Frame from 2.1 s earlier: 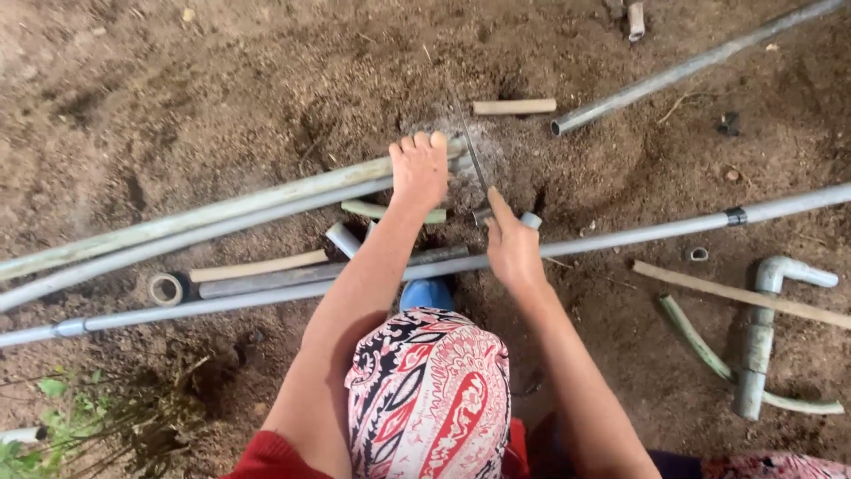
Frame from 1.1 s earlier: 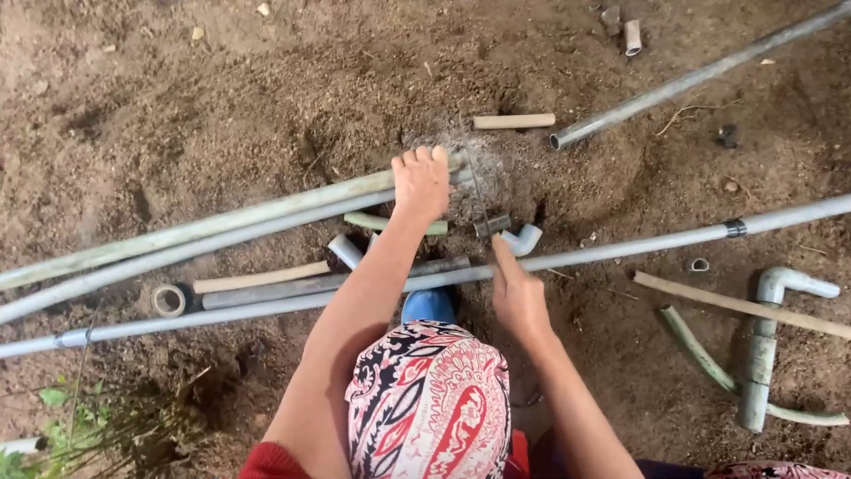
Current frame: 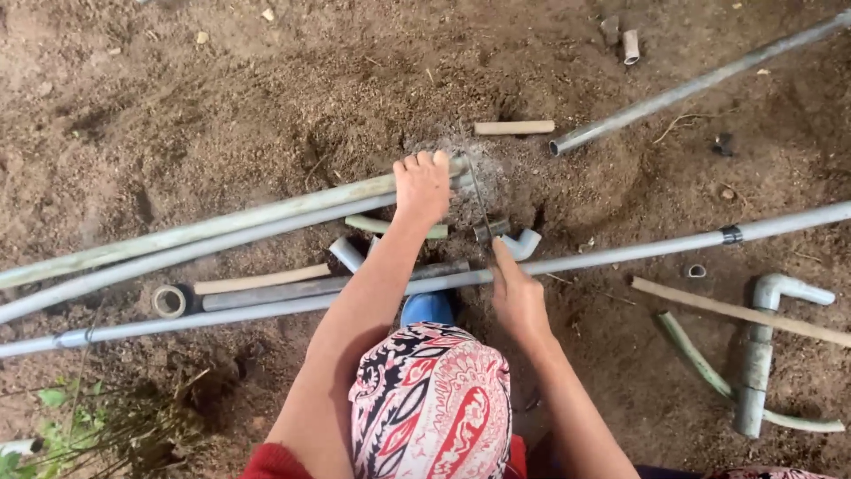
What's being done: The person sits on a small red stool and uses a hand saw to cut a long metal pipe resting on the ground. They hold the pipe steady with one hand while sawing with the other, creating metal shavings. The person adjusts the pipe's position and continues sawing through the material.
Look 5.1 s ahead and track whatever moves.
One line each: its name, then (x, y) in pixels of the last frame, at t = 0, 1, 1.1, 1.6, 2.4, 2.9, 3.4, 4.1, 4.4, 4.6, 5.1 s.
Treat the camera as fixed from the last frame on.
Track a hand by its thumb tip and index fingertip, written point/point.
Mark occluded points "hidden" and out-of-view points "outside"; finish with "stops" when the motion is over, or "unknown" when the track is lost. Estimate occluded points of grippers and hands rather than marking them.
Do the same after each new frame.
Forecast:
thin-bladed hand saw: (484, 213) (480, 190) (486, 213) (485, 187) (485, 187) (485, 196) (486, 207) (488, 210) (485, 191) (486, 198) (483, 191)

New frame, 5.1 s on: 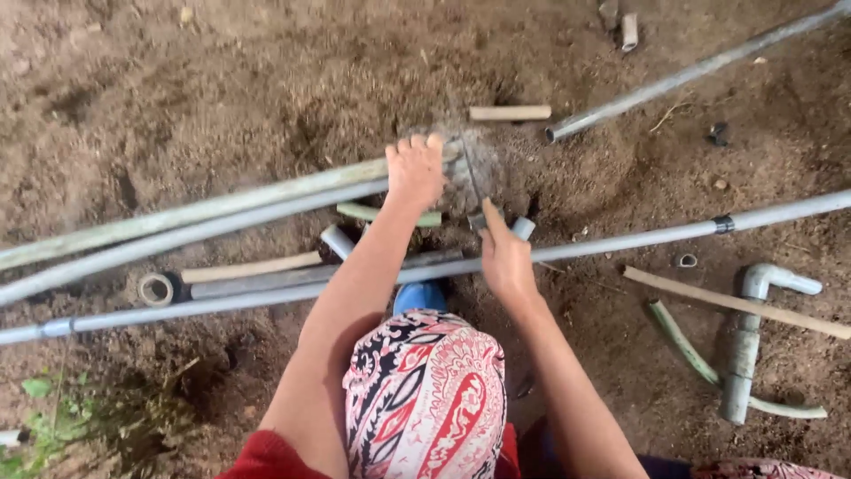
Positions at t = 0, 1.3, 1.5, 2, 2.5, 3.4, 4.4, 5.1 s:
thin-bladed hand saw: (472, 176) (476, 191) (471, 172) (471, 182) (476, 203) (474, 173) (476, 197) (474, 195)
right hand: (488, 235)/(488, 204) (487, 250)/(486, 217) (485, 238)/(485, 204) (486, 246)/(486, 215) (487, 252)/(487, 218) (490, 237)/(489, 205) (488, 248)/(488, 215) (485, 252)/(485, 219)

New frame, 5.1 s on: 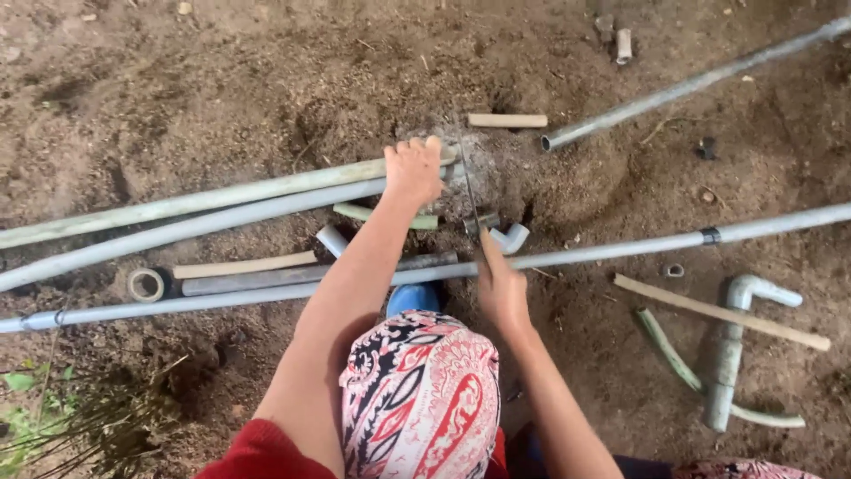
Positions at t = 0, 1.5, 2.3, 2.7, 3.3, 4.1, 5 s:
thin-bladed hand saw: (472, 202) (468, 190) (467, 200) (467, 201) (463, 189) (464, 178) (464, 192)
right hand: (481, 258)/(482, 226) (481, 253)/(479, 223) (479, 258)/(480, 227) (479, 262)/(481, 231) (476, 251)/(476, 221) (475, 240)/(478, 207) (472, 254)/(476, 221)

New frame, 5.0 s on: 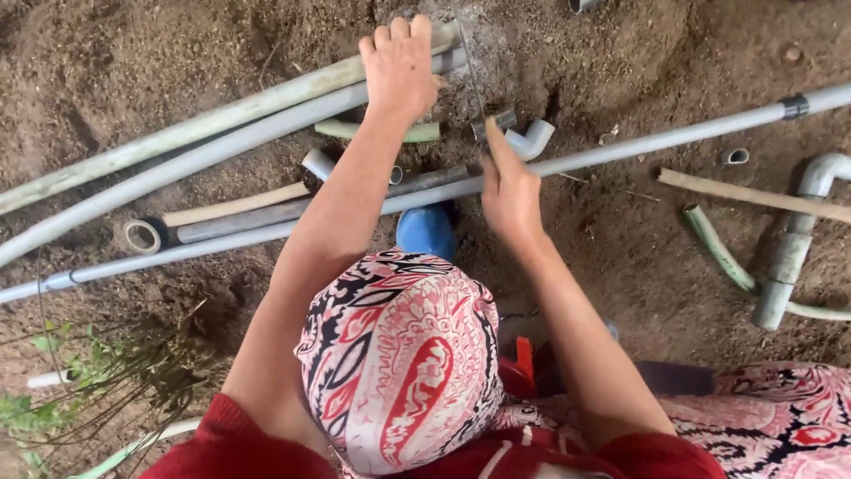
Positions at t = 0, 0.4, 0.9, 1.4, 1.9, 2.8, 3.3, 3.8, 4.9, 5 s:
thin-bladed hand saw: (476, 89) (483, 96) (481, 89) (476, 65) (475, 69) (483, 107) (480, 72) (480, 72) (483, 79) (487, 91)
left hand: (434, 79)/(414, 35) (438, 79)/(416, 30) (435, 79)/(418, 35) (436, 83)/(422, 43) (436, 81)/(428, 49) stops
right hand: (491, 168)/(493, 126) (494, 169)/(499, 126) (497, 155)/(498, 110) (493, 147)/(495, 105) (494, 148)/(497, 108) (498, 166)/(499, 126) (493, 150)/(493, 112) (499, 148)/(500, 108) (500, 153)/(501, 113) (500, 164)/(502, 125)

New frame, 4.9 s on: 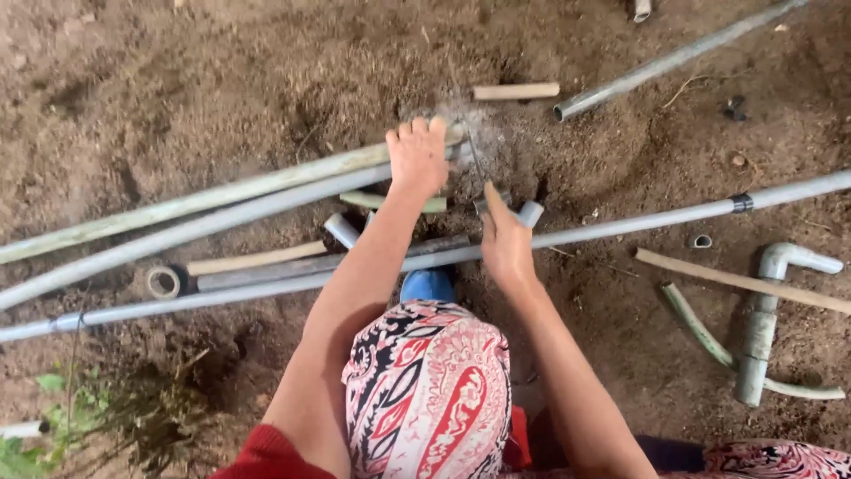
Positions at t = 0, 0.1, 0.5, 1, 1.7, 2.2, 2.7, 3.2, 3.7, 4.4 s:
thin-bladed hand saw: (475, 158) (478, 168) (477, 171) (484, 177) (479, 184) (482, 172) (475, 163) (479, 182) (477, 160) (479, 177)
right hand: (490, 219)/(490, 186) (490, 228)/(491, 195) (489, 225)/(489, 192) (494, 230)/(495, 197) (493, 236)/(492, 202) (496, 237)/(495, 202) (489, 227)/(489, 193) (491, 233)/(492, 201) (491, 223)/(492, 190) (490, 230)/(490, 197)

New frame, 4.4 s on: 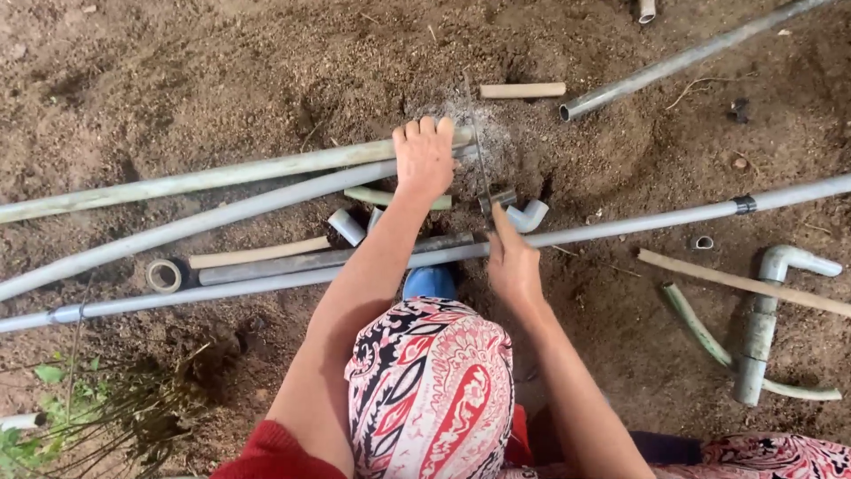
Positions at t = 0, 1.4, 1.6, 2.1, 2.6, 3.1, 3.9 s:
thin-bladed hand saw: (484, 178) (484, 167) (486, 183) (483, 158) (489, 183) (483, 181) (482, 173)

